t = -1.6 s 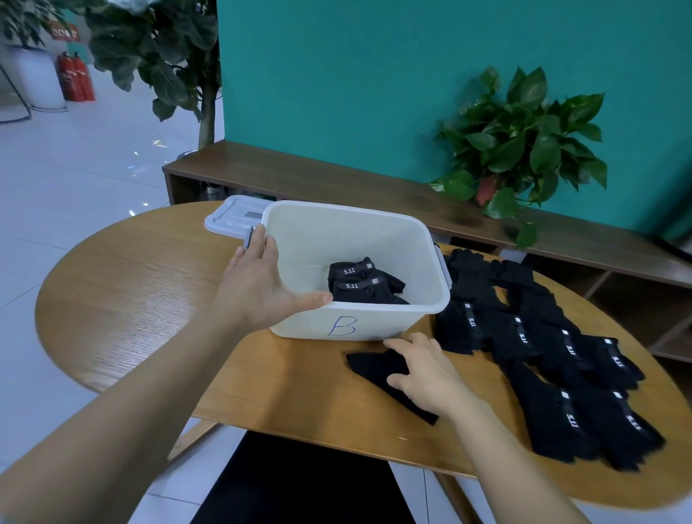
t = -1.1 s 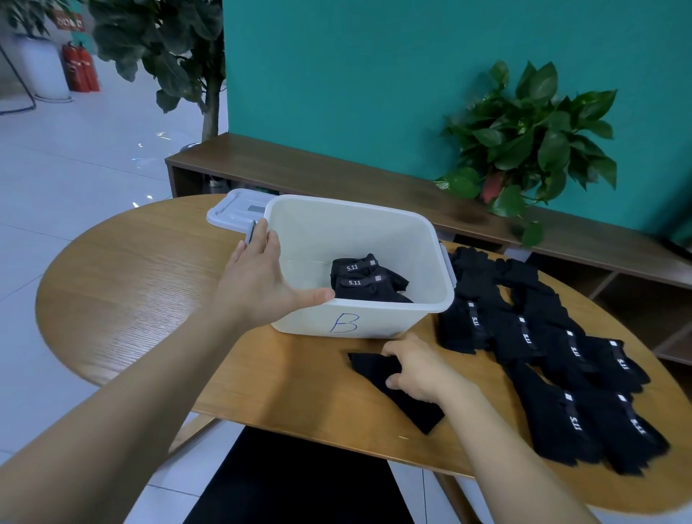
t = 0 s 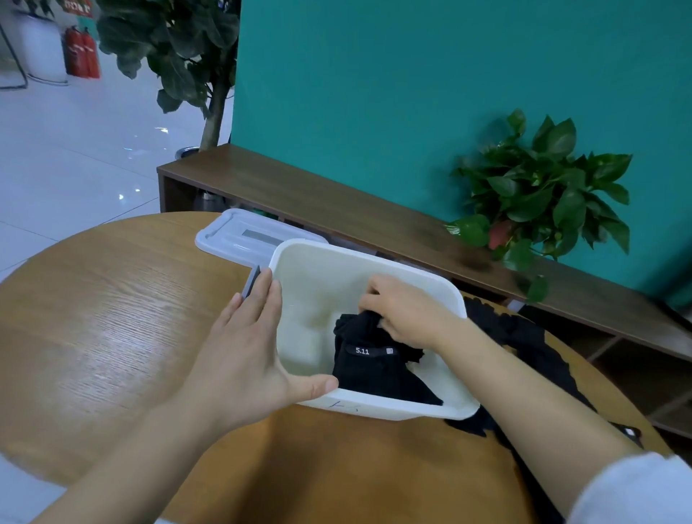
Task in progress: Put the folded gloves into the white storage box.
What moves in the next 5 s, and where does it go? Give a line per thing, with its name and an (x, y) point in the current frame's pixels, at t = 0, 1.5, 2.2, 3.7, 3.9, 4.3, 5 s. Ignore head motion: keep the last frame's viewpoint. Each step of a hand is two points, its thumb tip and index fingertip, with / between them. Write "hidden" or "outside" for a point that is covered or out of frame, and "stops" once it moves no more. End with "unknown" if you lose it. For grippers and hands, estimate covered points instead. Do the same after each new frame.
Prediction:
folded black gloves with white logo: (373, 330) (395, 327) stops
folded black gloves with white logo: (471, 422) (471, 422) (464, 406) (418, 509) (422, 513) outside (406, 375)
left hand: (340, 380)/(277, 259) (373, 367)/(294, 273) (368, 345)/(302, 300) (374, 391)/(298, 278) (375, 390)/(299, 277) (376, 390)/(299, 276) (370, 387)/(301, 268)
right hand: (383, 316)/(365, 309) (485, 412)/(485, 381) (457, 406)/(458, 377) (409, 486)/(386, 445) (411, 484)/(387, 450) (419, 498)/(398, 478) (405, 367)/(382, 349)

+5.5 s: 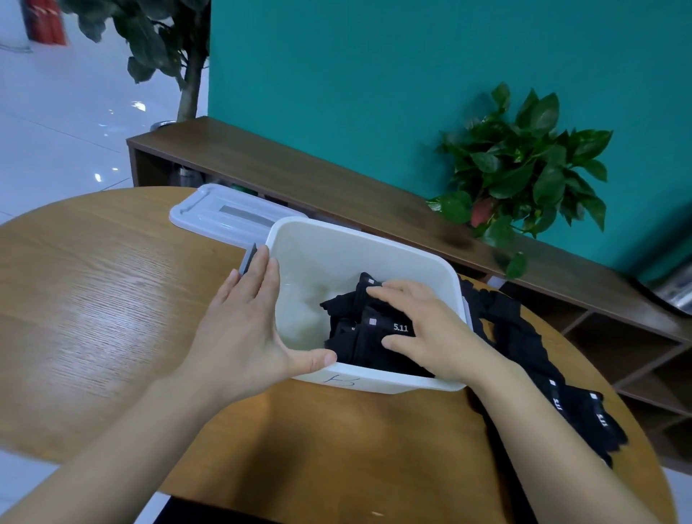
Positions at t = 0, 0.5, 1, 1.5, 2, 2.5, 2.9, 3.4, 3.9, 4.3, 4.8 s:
folded black gloves with white logo: (378, 344) (369, 348) (420, 352) stops
folded black gloves with white logo: (548, 491) (548, 491) (548, 491) (515, 473) (427, 471) (399, 466) (398, 473) (410, 495) (509, 413) (410, 310) (394, 305)
left hand: (339, 354)/(272, 240) (340, 363)/(274, 245) (362, 358)/(289, 254) (385, 360)/(316, 280) (380, 353)/(320, 258) (381, 356)/(317, 258) (381, 362)/(318, 259) (379, 360)/(318, 260) (387, 359)/(317, 257) (379, 360)/(317, 249) (378, 351)/(319, 244)
right hand: (384, 335)/(366, 285) (376, 349)/(366, 310) (472, 383)/(475, 341) (505, 461)/(510, 431) (441, 464)/(405, 427) (394, 447)/(396, 396) (396, 457)/(382, 422) (406, 465)/(390, 446) (490, 381)/(477, 371) (423, 290)/(403, 281) (394, 317)/(403, 264)

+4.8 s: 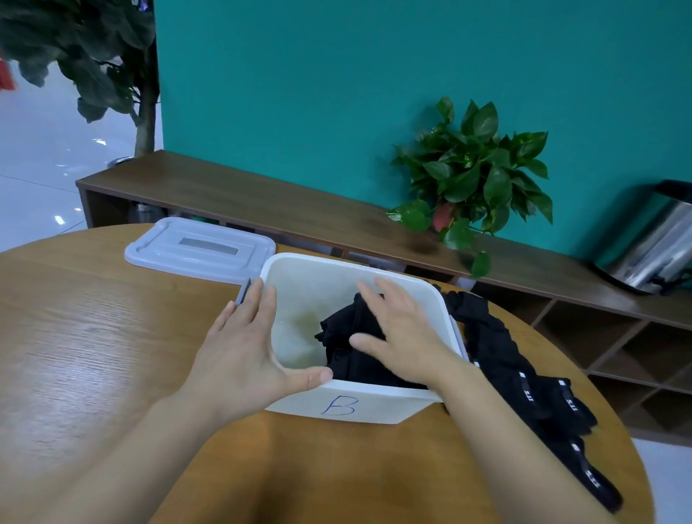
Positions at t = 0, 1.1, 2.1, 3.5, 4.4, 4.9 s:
folded black gloves with white logo: (586, 472) (586, 472) (590, 485) (446, 488) (476, 476) (398, 306)
left hand: (332, 370)/(269, 269) (317, 357)/(265, 271) (543, 453)/(539, 400) (423, 469)/(427, 447) (437, 454)/(469, 423) (366, 300)/(384, 270)
right hand: (354, 332)/(359, 278) (408, 333)/(427, 309) (551, 443)/(561, 418) (479, 492)/(495, 449) (506, 490)/(513, 439) (429, 304)/(425, 264)

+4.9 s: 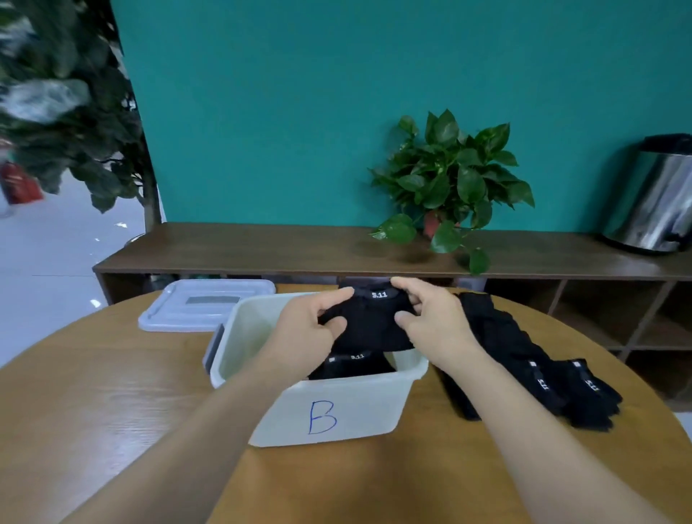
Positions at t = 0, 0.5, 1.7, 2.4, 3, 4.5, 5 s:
folded black gloves with white logo: (370, 319) (354, 355) stops
folded black gloves with white logo: (463, 394) (463, 394) (485, 391) (479, 438) (498, 475) (358, 313) (350, 310)
left hand: (338, 319)/(351, 288) (325, 363)/(337, 333) (482, 366)/(481, 350) (463, 425)/(466, 388) (472, 468)/(474, 419) (331, 315)/(333, 287) (355, 350)/(346, 302)
right hand: (400, 310)/(391, 274) (387, 345)/(365, 318) (498, 396)/(497, 367) (515, 447)/(489, 417) (525, 483)/(530, 447) (382, 306)/(376, 279) (349, 326)/(352, 303)

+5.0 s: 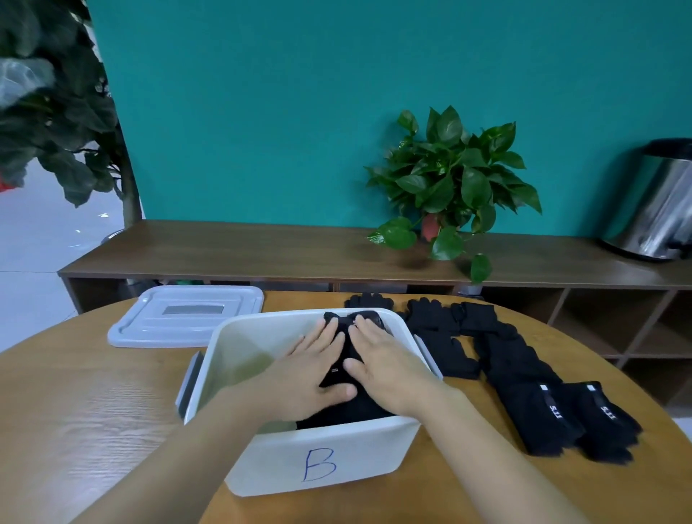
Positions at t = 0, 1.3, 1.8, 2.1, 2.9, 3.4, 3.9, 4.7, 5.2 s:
folded black gloves with white logo: (348, 333) (358, 342) stops
folded black gloves with white logo: (542, 416) (545, 425) (530, 437) (529, 474) outside outside outside (365, 368) (358, 382)
folded black gloves with white logo: (601, 419) (601, 419) (587, 409) (563, 428) (467, 469) (471, 476) stops
left hand: (355, 383)/(344, 324) (558, 403)/(568, 372) (524, 409)/(543, 381) (530, 449)/(534, 408) outside/(447, 464) outside/(449, 471) outside/(441, 482) (340, 370)/(346, 321) (336, 368)/(343, 329)
right hand: (348, 354)/(351, 325) (558, 409)/(570, 381) (543, 409)/(565, 390) (538, 445)/(550, 410) (463, 512)/(456, 441) outside/(513, 497) outside/(503, 502) (396, 355)/(392, 318) (389, 356)/(384, 329)

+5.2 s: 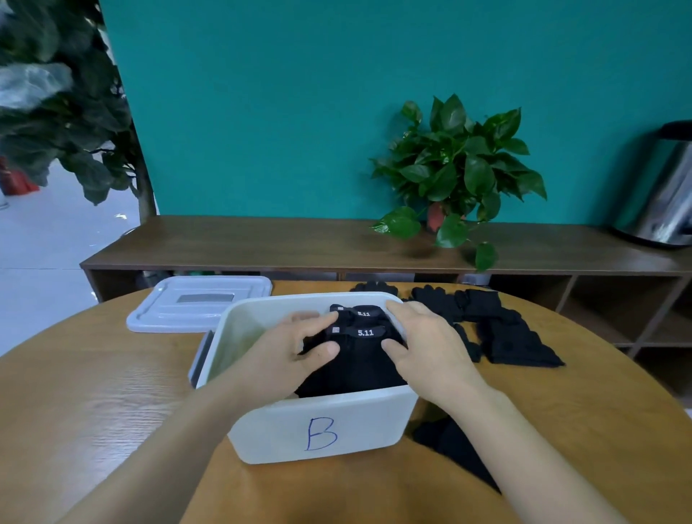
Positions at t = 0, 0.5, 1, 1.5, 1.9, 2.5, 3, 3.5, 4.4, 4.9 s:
folded black gloves with white logo: (452, 444) (452, 444) (452, 444) (486, 448) (479, 472) (487, 489) (491, 492) (538, 411) (359, 310) (344, 318)
left hand: (336, 343)/(342, 307) (335, 374)/(350, 339) (443, 400)/(453, 357) (470, 432)/(476, 395) (464, 477)/(467, 429) (459, 499)/(465, 443) (457, 501)/(470, 446) (488, 414)/(503, 354) (331, 313)/(338, 283) (355, 353)/(341, 303)
right hand: (386, 332)/(382, 307) (374, 362)/(353, 335) (467, 394)/(458, 345) (497, 449)/(491, 404) (507, 479)/(475, 437) (504, 488)/(517, 438) (519, 499)/(520, 440) (564, 408)/(568, 346) (383, 302)/(384, 271) (347, 325)/(355, 300)

